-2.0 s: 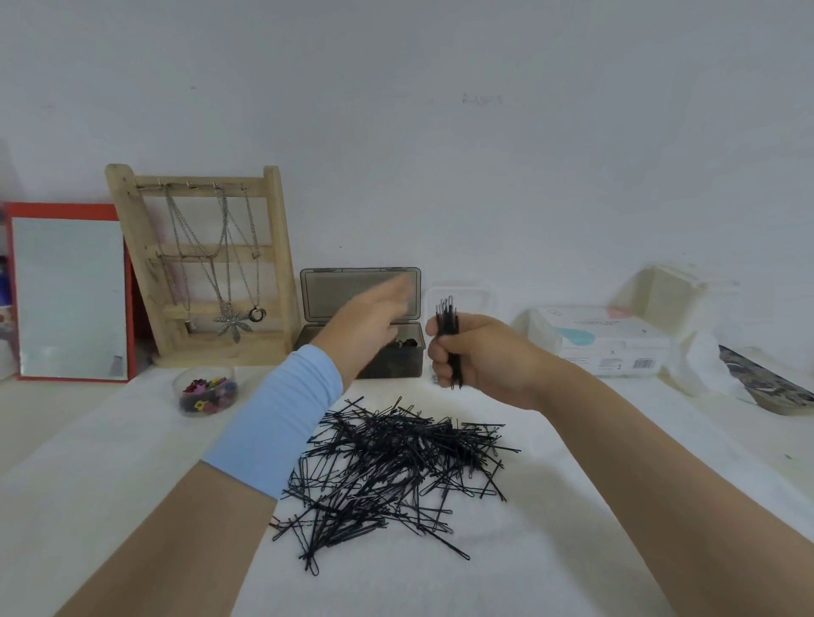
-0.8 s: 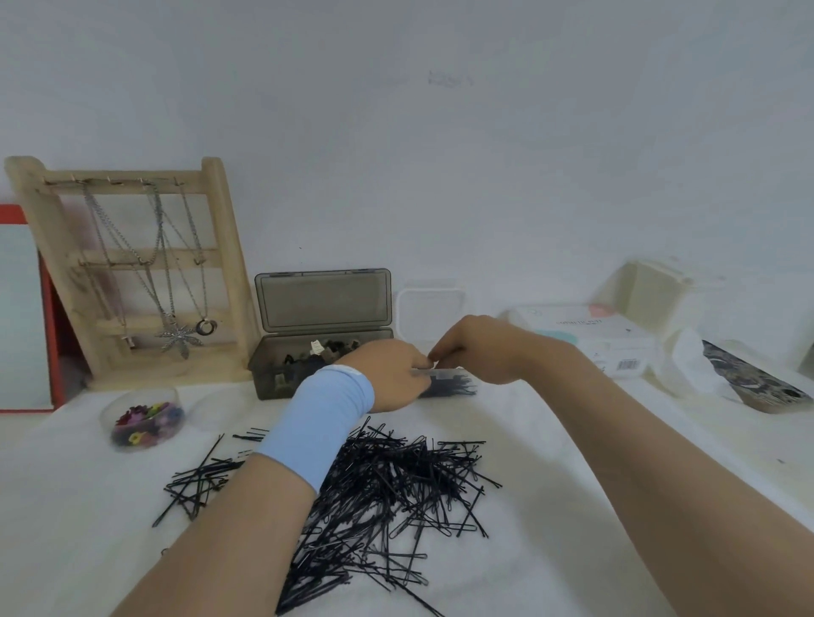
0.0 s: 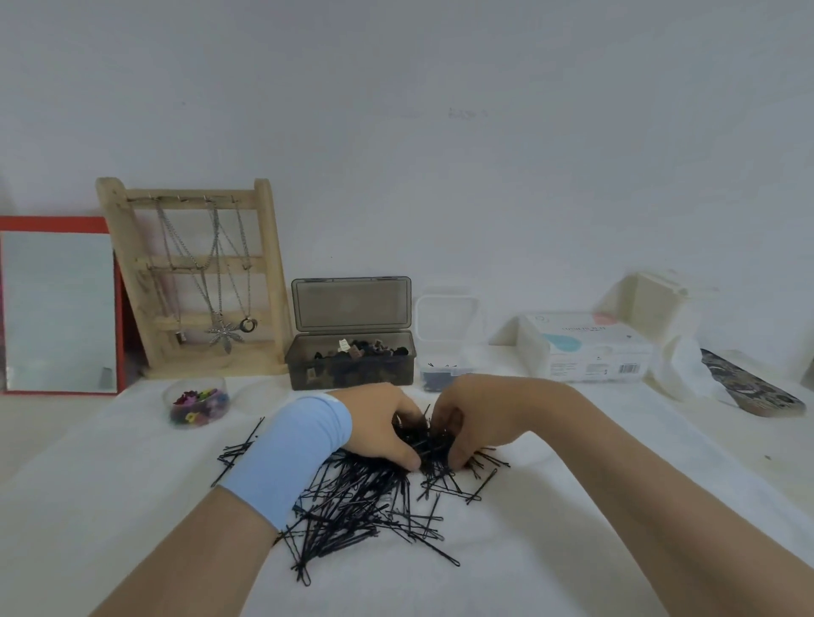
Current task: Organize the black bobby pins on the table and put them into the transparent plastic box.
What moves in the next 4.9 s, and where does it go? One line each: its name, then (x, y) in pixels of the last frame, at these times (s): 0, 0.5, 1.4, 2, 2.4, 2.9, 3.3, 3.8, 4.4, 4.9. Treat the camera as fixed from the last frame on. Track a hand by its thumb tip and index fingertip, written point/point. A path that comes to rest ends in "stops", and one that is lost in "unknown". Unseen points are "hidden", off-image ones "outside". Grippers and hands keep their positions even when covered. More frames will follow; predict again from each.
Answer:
bunch of black bobby pins: (430, 443) (425, 437) (425, 434) (444, 393) (434, 385) (457, 344) (454, 332) (464, 324) (458, 329) (448, 364)
left hand: (424, 463)/(422, 424) (402, 446)/(403, 399) (403, 446)/(405, 416) (416, 400)/(406, 406) (410, 344)/(437, 326) (418, 343)/(432, 347) (427, 369)/(463, 366) (413, 326)/(430, 360) (418, 344)/(420, 370) (418, 310)/(430, 300)
right hand: (446, 465)/(434, 438) (403, 415)/(431, 421) (438, 441)/(441, 436) (430, 392)/(409, 389) (423, 384)/(409, 371) (447, 327)/(446, 315) (445, 323)/(441, 310) (460, 320)/(452, 303) (449, 323)/(446, 305) (436, 364)/(424, 352)

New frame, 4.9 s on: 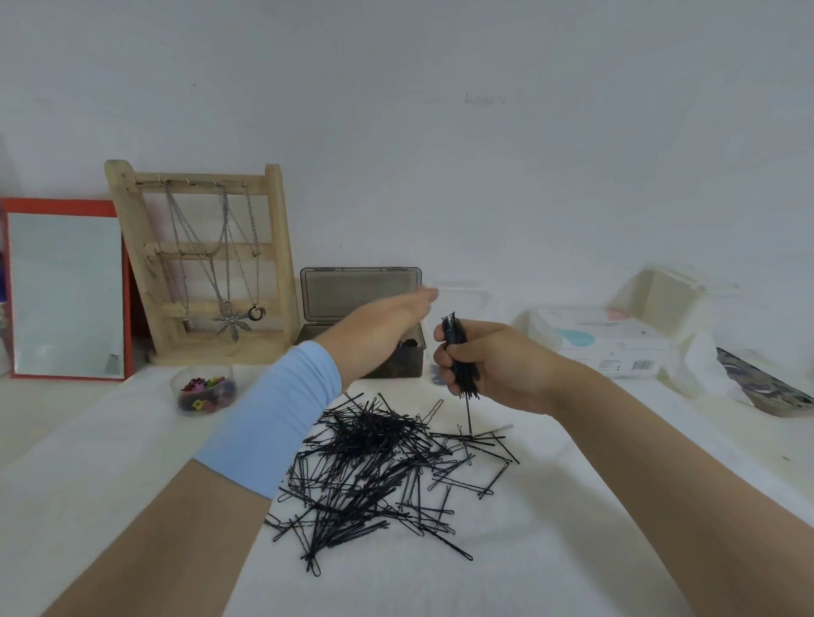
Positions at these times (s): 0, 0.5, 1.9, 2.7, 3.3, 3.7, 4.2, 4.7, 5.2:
bunch of black bobby pins: (460, 356) (458, 303) (466, 366) hidden hidden hidden hidden hidden hidden
left hand: (432, 300)/(443, 290) (429, 287)/(444, 296) (453, 368)/(449, 351) (459, 428)/(432, 408) (455, 455)/(455, 419) (434, 535)/(443, 424) (456, 501)/(430, 410) (427, 460)/(447, 398) (429, 450)/(426, 431)
right hand: (448, 356)/(436, 343) (469, 315)/(448, 317) (470, 360)/(461, 368) (497, 454)/(473, 422) (498, 496)/(467, 422) (460, 443)/(451, 427) (458, 438)/(440, 429) (448, 481)/(442, 404) (432, 460)/(424, 425)

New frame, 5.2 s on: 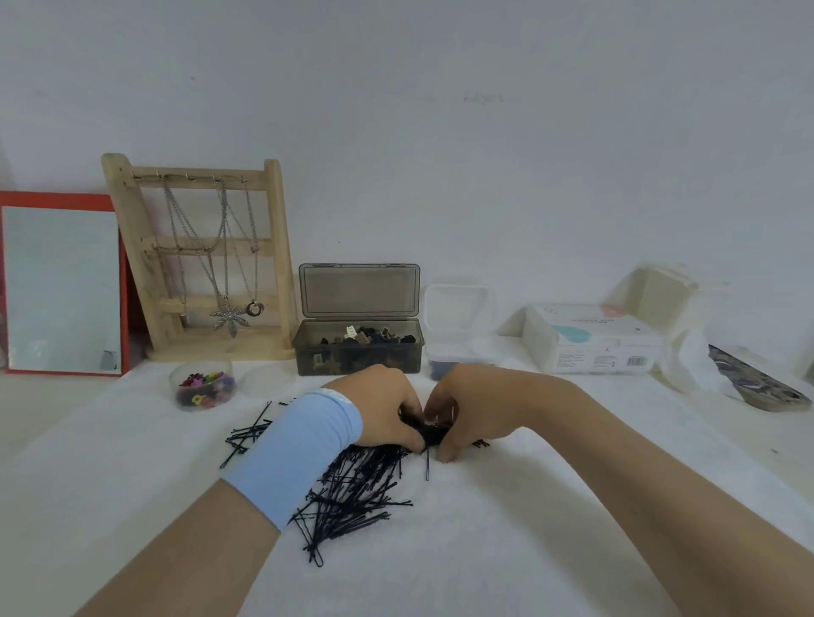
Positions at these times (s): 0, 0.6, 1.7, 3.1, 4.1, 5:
bunch of black bobby pins: (430, 430) (426, 433) (438, 380) (442, 381) (437, 386) (439, 371)
left hand: (429, 443)/(425, 426) (427, 452)/(406, 420) (417, 365)/(414, 363) (412, 350)/(442, 312) (425, 352)/(419, 344) (427, 323)/(448, 329)
right hand: (432, 453)/(423, 419) (427, 442)/(423, 431) (431, 385)/(423, 392) (416, 380)/(415, 396) (409, 394)/(424, 391) (422, 371)/(418, 375)

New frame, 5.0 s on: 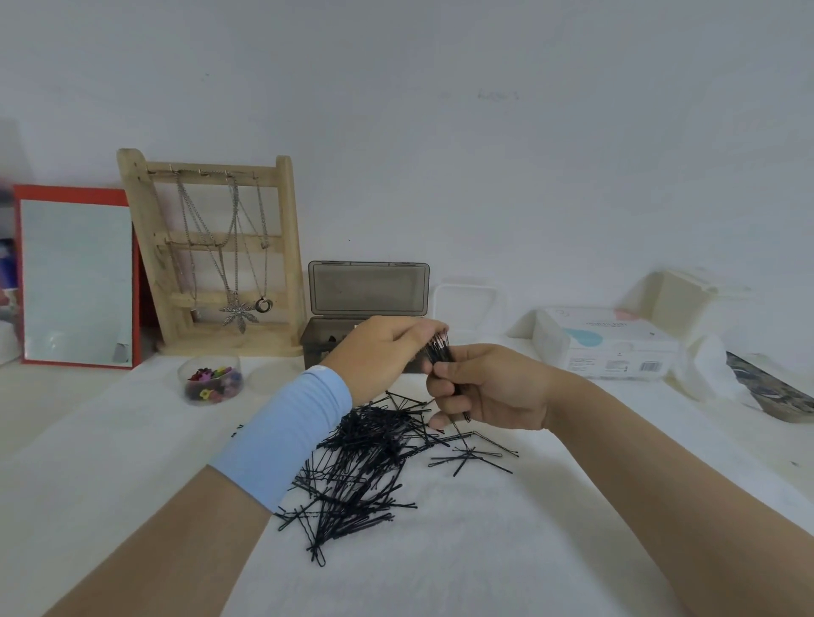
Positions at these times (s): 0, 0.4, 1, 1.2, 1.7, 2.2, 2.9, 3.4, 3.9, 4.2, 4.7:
bunch of black bobby pins: (446, 371) (452, 368) (469, 326) (488, 315) (472, 356) hidden hidden hidden hidden hidden hidden
left hand: (435, 323)/(456, 330) (450, 316)/(458, 294) (415, 312)/(442, 359) (408, 308)/(417, 323) (442, 345)/(444, 342) (442, 404)/(436, 381) (429, 439)/(439, 383) (403, 454)/(398, 377) (417, 466)/(403, 381) (423, 445)/(428, 394) (417, 448)/(424, 376)
right hand: (429, 372)/(426, 376) (436, 370)/(438, 364) (456, 323)/(450, 321) (484, 319)/(470, 314) (480, 352)/(474, 346) (473, 454)/(485, 431) (456, 421)/(437, 416) (461, 445)/(425, 413) (431, 411)/(432, 431) (484, 454)/(456, 431) (442, 403)/(432, 400)

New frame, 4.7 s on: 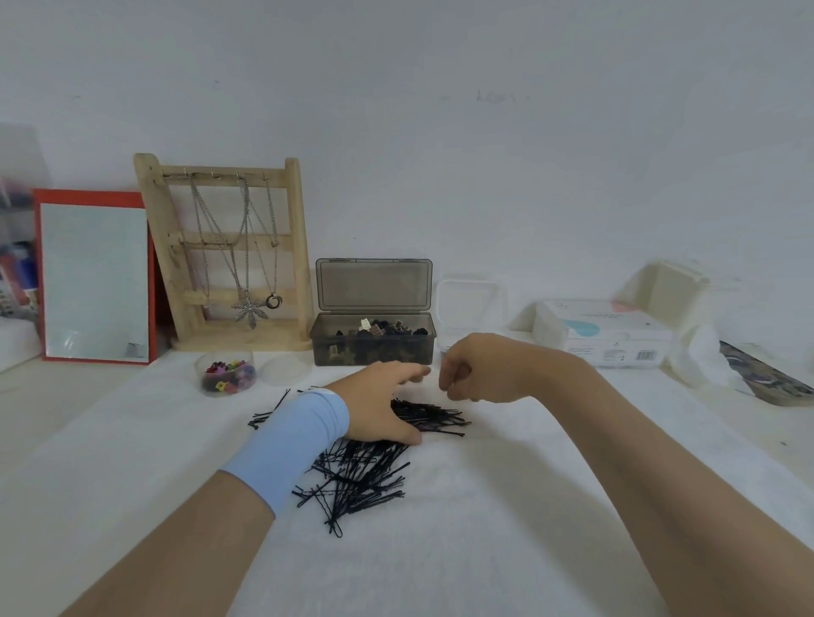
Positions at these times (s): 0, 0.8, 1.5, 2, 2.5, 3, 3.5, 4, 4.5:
bunch of black bobby pins: (425, 415) (419, 415) (444, 376) (433, 381) (444, 373) (452, 372) (467, 308) (456, 327) (487, 312)
left hand: (425, 433)/(429, 366) (419, 428)/(405, 404) (391, 414)/(384, 387) (404, 360)/(401, 374) (420, 332)/(441, 323) (444, 327)/(446, 335) (397, 297)/(439, 347) (451, 266)/(456, 277) (465, 280)/(471, 300)
right hand: (447, 390)/(437, 388) (418, 426)/(409, 413) (449, 382)/(441, 392) (431, 382)/(415, 391) (433, 369)/(411, 373) (434, 363)/(427, 363) (459, 308)/(449, 299) (445, 328)/(435, 322) (477, 314)/(461, 314)

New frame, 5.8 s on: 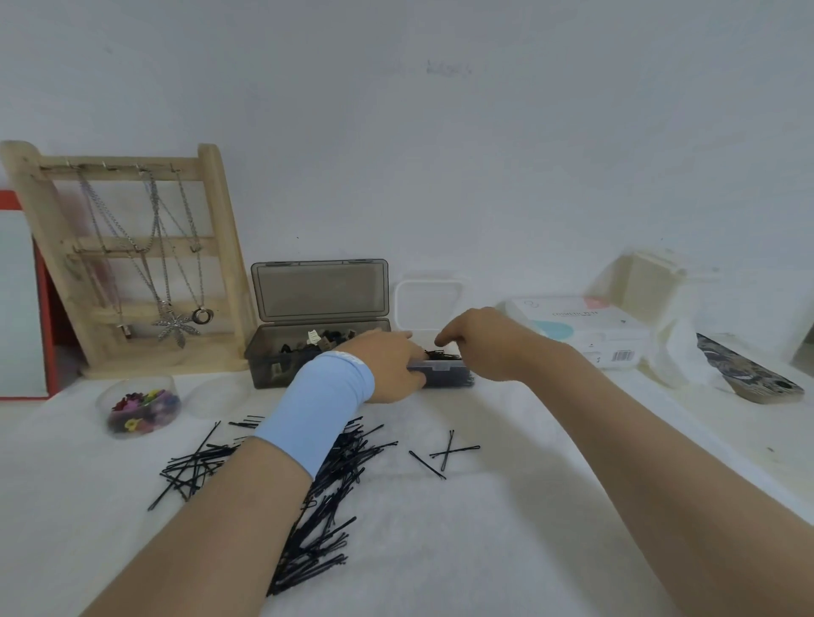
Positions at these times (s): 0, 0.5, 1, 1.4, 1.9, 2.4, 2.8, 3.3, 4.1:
bunch of black bobby pins: hidden hidden hidden hidden (340, 449) (352, 447) (384, 439) (383, 420) (387, 379)
left hand: (423, 371)/(429, 358) (415, 431)/(404, 388) (365, 507)/(353, 407) (339, 470)/(338, 388) (318, 486)/(318, 420) (334, 462)/(322, 443) (370, 451)/(364, 426) (337, 439)/(343, 415) (342, 337)/(371, 311)
right hand: (472, 340)/(436, 348) (459, 456)/(435, 442) (416, 467)/(431, 463) (377, 431)/(367, 423) (355, 463)/(321, 437) (356, 459)/(347, 447) (384, 450)/(376, 436) (396, 422)/(385, 438) (372, 376)/(366, 384)

